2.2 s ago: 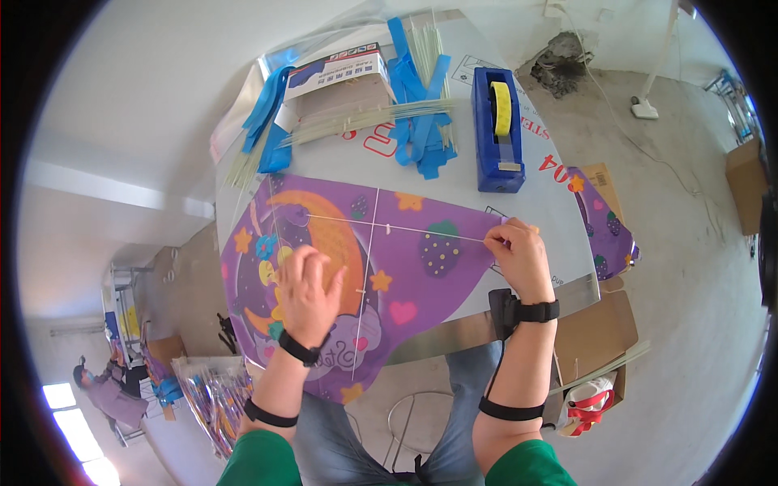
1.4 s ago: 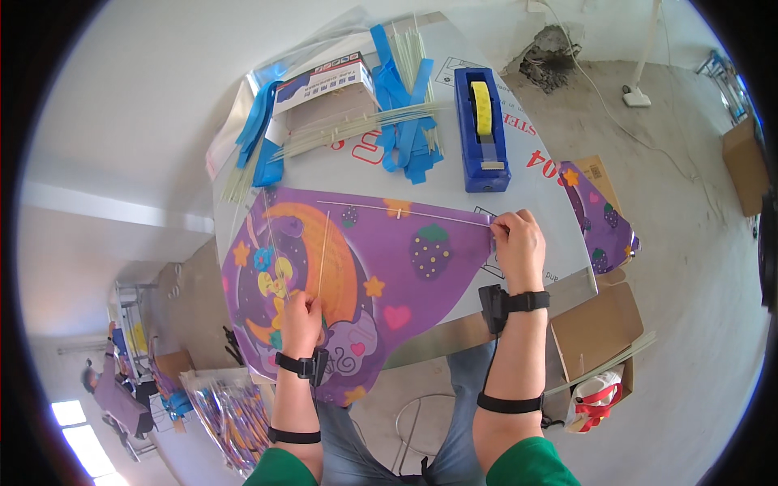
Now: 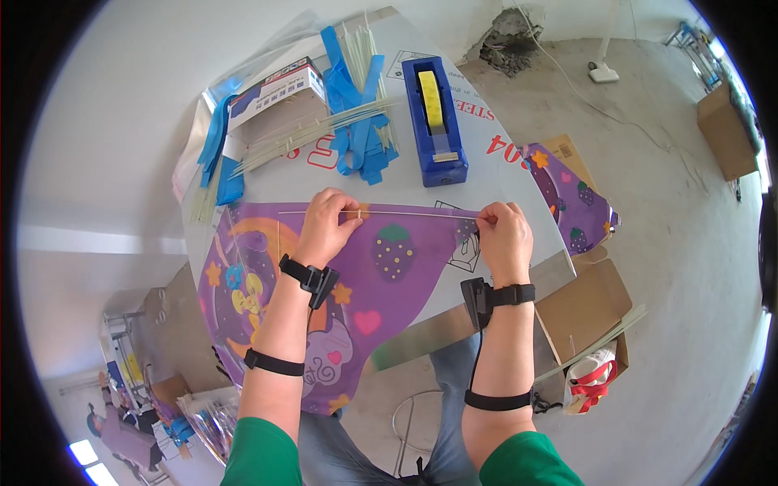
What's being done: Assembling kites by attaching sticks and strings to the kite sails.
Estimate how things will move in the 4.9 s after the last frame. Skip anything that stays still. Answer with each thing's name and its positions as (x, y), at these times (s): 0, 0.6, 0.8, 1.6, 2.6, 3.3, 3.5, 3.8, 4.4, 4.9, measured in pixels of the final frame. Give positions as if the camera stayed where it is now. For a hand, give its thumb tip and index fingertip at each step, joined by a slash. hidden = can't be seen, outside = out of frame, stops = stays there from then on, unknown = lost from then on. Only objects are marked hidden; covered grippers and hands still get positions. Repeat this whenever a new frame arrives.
thin white kite stick: (278, 243) (278, 243) (278, 243) (278, 243) (278, 243) (278, 243) (278, 243) (285, 299) (295, 293) (295, 288)
left hand: (357, 221)/(352, 208) (359, 220)/(354, 210) (360, 222)/(357, 211) (356, 221)/(353, 209) (357, 222)/(354, 210) (356, 221)/(351, 208) (340, 225)/(332, 215) (291, 293)/(277, 293) (305, 297)/(296, 300) (296, 292)/(295, 294)
right hand: (486, 221)/(485, 219) (485, 219)/(486, 220) (484, 222)/(486, 221) (482, 223)/(482, 221) (481, 223)/(483, 221) (484, 221)/(484, 220) (486, 220)/(487, 219) (493, 207)/(494, 203) (461, 136)/(468, 144) (459, 134)/(466, 145)

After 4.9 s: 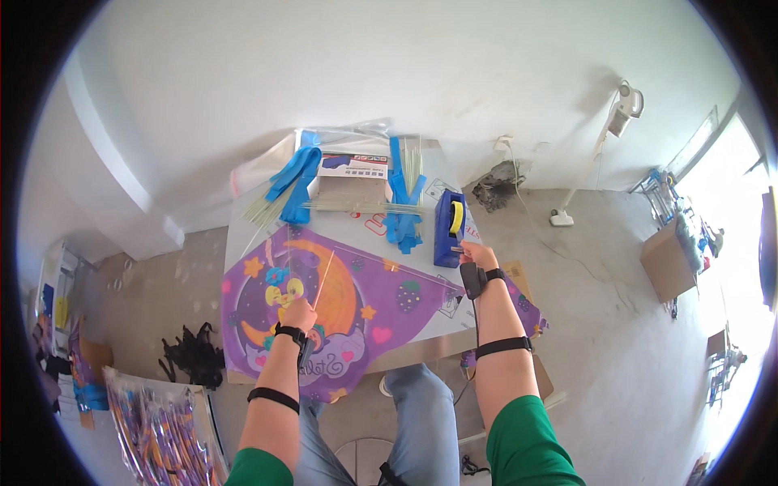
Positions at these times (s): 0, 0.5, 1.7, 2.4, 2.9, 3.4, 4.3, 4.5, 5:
thin white kite stick: (315, 305) (418, 330) (457, 325) (440, 333) (307, 305) (349, 313) stops
strip of clear tape: hidden (452, 291) (450, 337) (452, 345) (453, 346) (449, 340) (444, 335) (444, 336) (408, 311)
left hand: (309, 311)/(305, 312) (413, 325)/(413, 321) (444, 309)/(443, 306) (424, 322)/(423, 319) (306, 302)/(303, 301) (425, 268)/(424, 273) (445, 255)/(442, 257) (441, 258)/(438, 260) (334, 260)/(331, 257)
right hand: (460, 240)/(461, 248) (460, 308)/(457, 313) (450, 378)/(447, 382) (453, 390)/(451, 391) (458, 392)/(457, 395) (459, 395)/(458, 397) (449, 405)/(447, 407) (453, 408)/(452, 411) (477, 363)/(478, 359)

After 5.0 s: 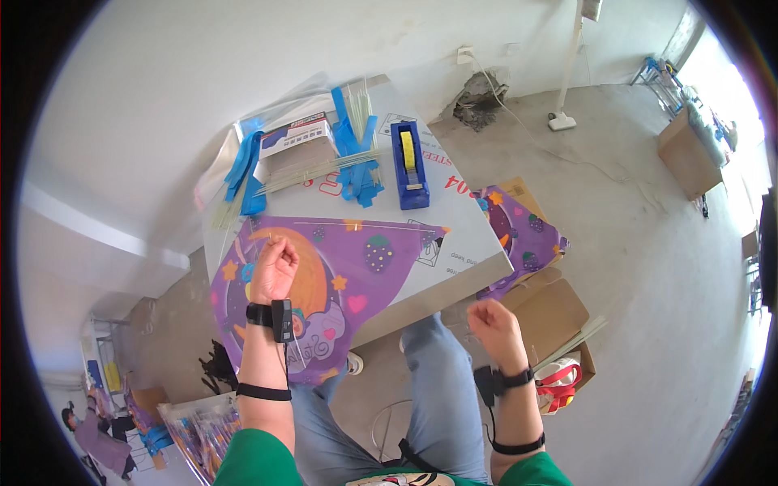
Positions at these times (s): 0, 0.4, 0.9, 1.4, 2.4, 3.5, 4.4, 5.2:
thin white kite stick: (359, 225) (359, 225) (359, 225) (359, 225) (359, 225) (359, 225) (234, 371) outside
strip of clear tape: (371, 277) (345, 246) (359, 230) (364, 230) (364, 229) (363, 226) (250, 358) (223, 473)
left hand: (283, 244)/(280, 242) (257, 245)/(255, 242) (277, 229)/(276, 227) (287, 227)/(284, 224) (284, 224)/(282, 224) (278, 223)/(278, 223) (138, 356)/(130, 355) (109, 389)/(103, 401)
right hand: (470, 319)/(470, 313) (436, 260)/(437, 259) (441, 235)/(440, 231) (445, 232)/(451, 225) (445, 230)/(444, 230) (450, 228)/(449, 227) (454, 329)/(457, 329) outside

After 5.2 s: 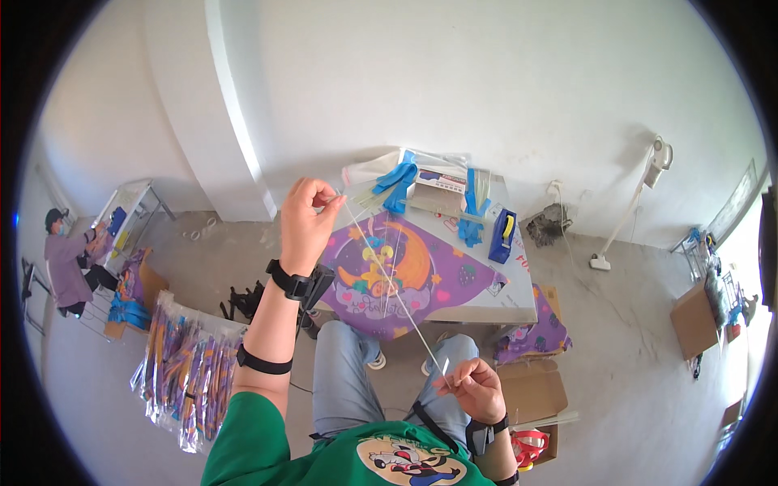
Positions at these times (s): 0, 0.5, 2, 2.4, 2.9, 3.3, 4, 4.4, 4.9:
thin white kite stick: (391, 288) (434, 258) (482, 253) (465, 263) (457, 255) (460, 259) (469, 253) stops
strip of clear tape: (393, 290) (446, 287) (477, 343) (446, 310) (450, 281) (451, 279) (470, 289) (517, 284) hidden
left hand: (342, 198)/(328, 198) (421, 229)/(416, 229) (467, 368)/(460, 356) (407, 315)/(396, 305) (414, 276)/(411, 267) (418, 267)/(416, 263) (384, 294)/(384, 293) (419, 348)/(427, 352) (446, 297)/(445, 295)
right hand: (467, 377)/(465, 378) (477, 367)/(478, 367) (504, 313)/(502, 312) (502, 300)/(501, 299) (496, 284)/(496, 283) (501, 284)/(500, 284) (532, 281)/(532, 279) (559, 280)/(561, 271) (620, 340)/(618, 336)

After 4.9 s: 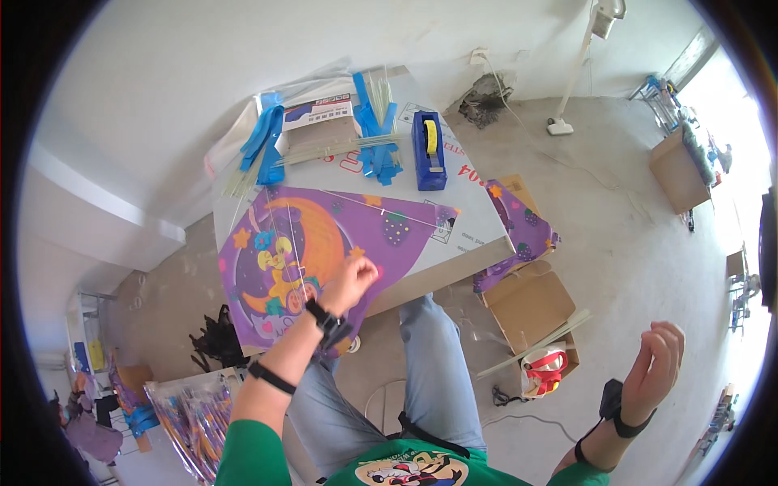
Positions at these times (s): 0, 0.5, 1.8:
left hand: (378, 277)/(376, 273) (376, 222)/(376, 211) (369, 214)/(369, 206)
right hand: (652, 341)/(651, 341) (621, 345)/(619, 344) (585, 342)/(585, 339)

